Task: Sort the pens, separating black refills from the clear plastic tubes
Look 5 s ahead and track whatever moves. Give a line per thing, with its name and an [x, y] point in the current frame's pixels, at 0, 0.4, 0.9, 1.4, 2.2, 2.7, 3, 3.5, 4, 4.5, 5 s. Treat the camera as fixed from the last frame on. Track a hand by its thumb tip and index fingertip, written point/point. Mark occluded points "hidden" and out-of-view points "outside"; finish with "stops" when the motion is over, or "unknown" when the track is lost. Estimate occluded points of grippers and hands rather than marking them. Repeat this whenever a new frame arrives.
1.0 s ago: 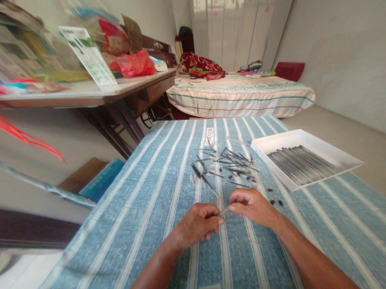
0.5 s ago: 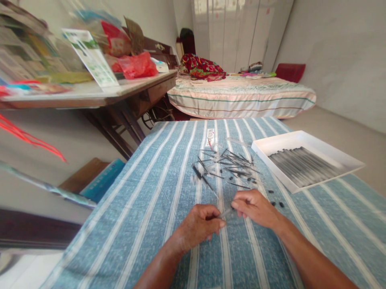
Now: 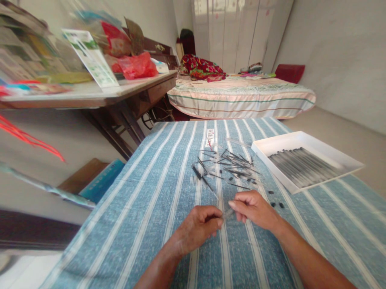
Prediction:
clear pen with black refill: [228, 214] [229, 213] [229, 212] [227, 211] [236, 195] [234, 195] [232, 196] [232, 194] [229, 195] stops
clear pen cap: hidden hidden hidden hidden [207, 213] [209, 210] [212, 209] [213, 206] [213, 204] [218, 207] [218, 206]
left hand: [222, 223]/[224, 229] [225, 227]/[222, 231] [222, 227]/[218, 230] [220, 221]/[217, 226] [207, 204]/[206, 210] [209, 216]/[207, 219] [213, 213]/[213, 218] [214, 210]/[215, 216] [216, 207]/[215, 215] [218, 208]/[217, 218] [218, 209]/[217, 219]
right hand: [230, 204]/[240, 217] [230, 204]/[240, 216] [231, 201]/[240, 215] [231, 198]/[240, 212] [244, 184]/[244, 190] [241, 186]/[242, 193] [240, 185]/[241, 191] [242, 183]/[242, 190] [238, 184]/[238, 190] [230, 191]/[232, 195] [229, 191]/[229, 194]

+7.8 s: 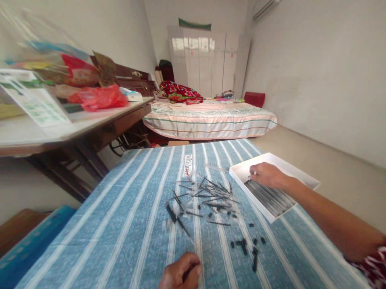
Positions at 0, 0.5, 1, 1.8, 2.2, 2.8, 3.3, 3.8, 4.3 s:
clear plastic pen tube: hidden hidden [215, 169] [204, 265] [191, 254] [185, 250] [189, 253] [194, 267] [196, 252]
black pen refill: [218, 223] [218, 223] [218, 223] [218, 223] [219, 227] [214, 224] [220, 229] [218, 238] [223, 231]
right hand: [251, 176]/[254, 176] [218, 176]/[220, 172] [221, 174]/[222, 174] [212, 257]/[218, 265] [220, 220]/[224, 223] [227, 224]/[231, 230] [240, 223]/[241, 230] [232, 227]/[237, 232] [233, 238]/[236, 242]

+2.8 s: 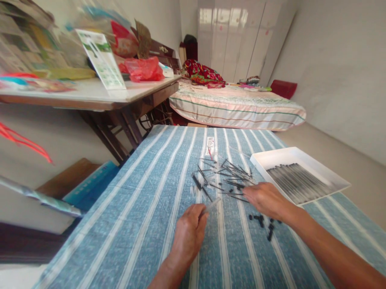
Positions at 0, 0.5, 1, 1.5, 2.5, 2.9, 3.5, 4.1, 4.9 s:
clear plastic pen tube: [210, 206] [213, 209] [218, 219] [222, 208] [231, 224] [231, 225] [231, 228] [229, 227] [228, 223]
black pen refill: [234, 193] [240, 198] [239, 204] [244, 199] [240, 198] stops
left hand: [206, 214]/[208, 213] [208, 216]/[211, 216] [215, 227]/[215, 231] [218, 222]/[218, 222] [226, 235]/[227, 238] [226, 236]/[226, 239] [227, 239]/[226, 244] [224, 236]/[224, 242] [220, 232]/[221, 238]
right hand: [247, 195]/[249, 201] [261, 197]/[260, 202] [254, 198]/[258, 202] [254, 205]/[256, 209] [247, 221]/[245, 219] [247, 221]/[244, 220] [243, 225]/[242, 227] [238, 218]/[252, 234] [242, 211]/[250, 224]

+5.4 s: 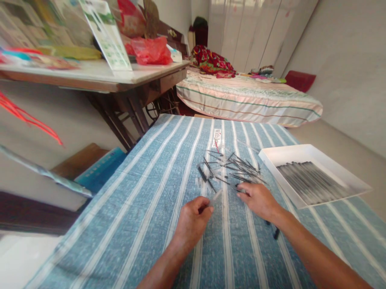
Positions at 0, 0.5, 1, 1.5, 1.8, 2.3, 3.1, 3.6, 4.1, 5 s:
clear plastic pen tube: [213, 200] [201, 187] [215, 199] [222, 203] [221, 203] [222, 203] [221, 203] [215, 200] [215, 201] [234, 212]
small black pen tip: hidden hidden [232, 185] [232, 191] [230, 192] [229, 194] [234, 194] hidden hidden hidden
left hand: [213, 208]/[212, 213] [201, 194]/[203, 196] [214, 204]/[215, 212] [219, 209]/[221, 216] [218, 208]/[221, 216] [220, 209]/[221, 219] [217, 210]/[218, 217] [211, 205]/[213, 215] [212, 206]/[213, 216] [228, 220]/[227, 228]
right hand: [239, 194]/[238, 196] [211, 179]/[210, 181] [235, 186]/[231, 185] [235, 193]/[230, 189] [234, 194]/[229, 191] [232, 197]/[227, 194] [233, 191]/[240, 205] [228, 166]/[226, 168] [222, 154]/[220, 155] [251, 207]/[245, 202]

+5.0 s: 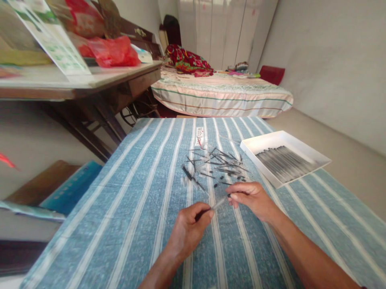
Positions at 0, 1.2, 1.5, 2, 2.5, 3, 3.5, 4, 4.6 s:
clear plastic pen tube: [218, 205] [222, 208] [222, 209] [221, 210] [221, 210] [221, 212] [222, 216] [221, 213] [216, 208]
small black pen plug: [229, 195] [231, 200] [230, 201] [229, 202] [229, 203] [229, 205] [231, 209] [230, 207] [235, 198]
left hand: [213, 213]/[213, 221] [216, 216]/[217, 223] [216, 215]/[217, 224] [217, 216]/[215, 227] [218, 216]/[216, 226] [217, 217]/[216, 228] [217, 222]/[216, 232] [217, 218]/[215, 228] [213, 213]/[213, 222]
right hand: [232, 196]/[227, 193] [235, 202]/[234, 199] [234, 203]/[234, 201] [233, 203]/[233, 202] [233, 204]/[233, 203] [230, 206]/[227, 204] [232, 214]/[231, 214] [229, 206]/[233, 215] [235, 199]/[235, 202]

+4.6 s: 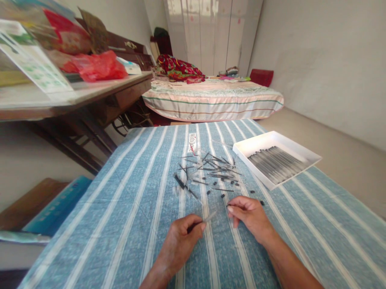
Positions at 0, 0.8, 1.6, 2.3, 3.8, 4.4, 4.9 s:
clear plastic pen tube: [209, 218] [209, 218] [214, 221] [216, 222] [218, 224] [219, 231] [219, 232]
clear pen cap: hidden [241, 183] [235, 199] [226, 208] hidden hidden hidden
left hand: [205, 224]/[206, 234] [206, 224]/[206, 235] [207, 228]/[209, 238] [212, 229]/[213, 239] [213, 232]/[213, 241] [214, 237]/[214, 248] [215, 239]/[214, 250]
right hand: [228, 207]/[229, 209] [243, 186]/[242, 186] [239, 199]/[238, 204] [229, 211]/[229, 214] [232, 220]/[230, 226] [231, 226]/[235, 239] [229, 228]/[230, 232]

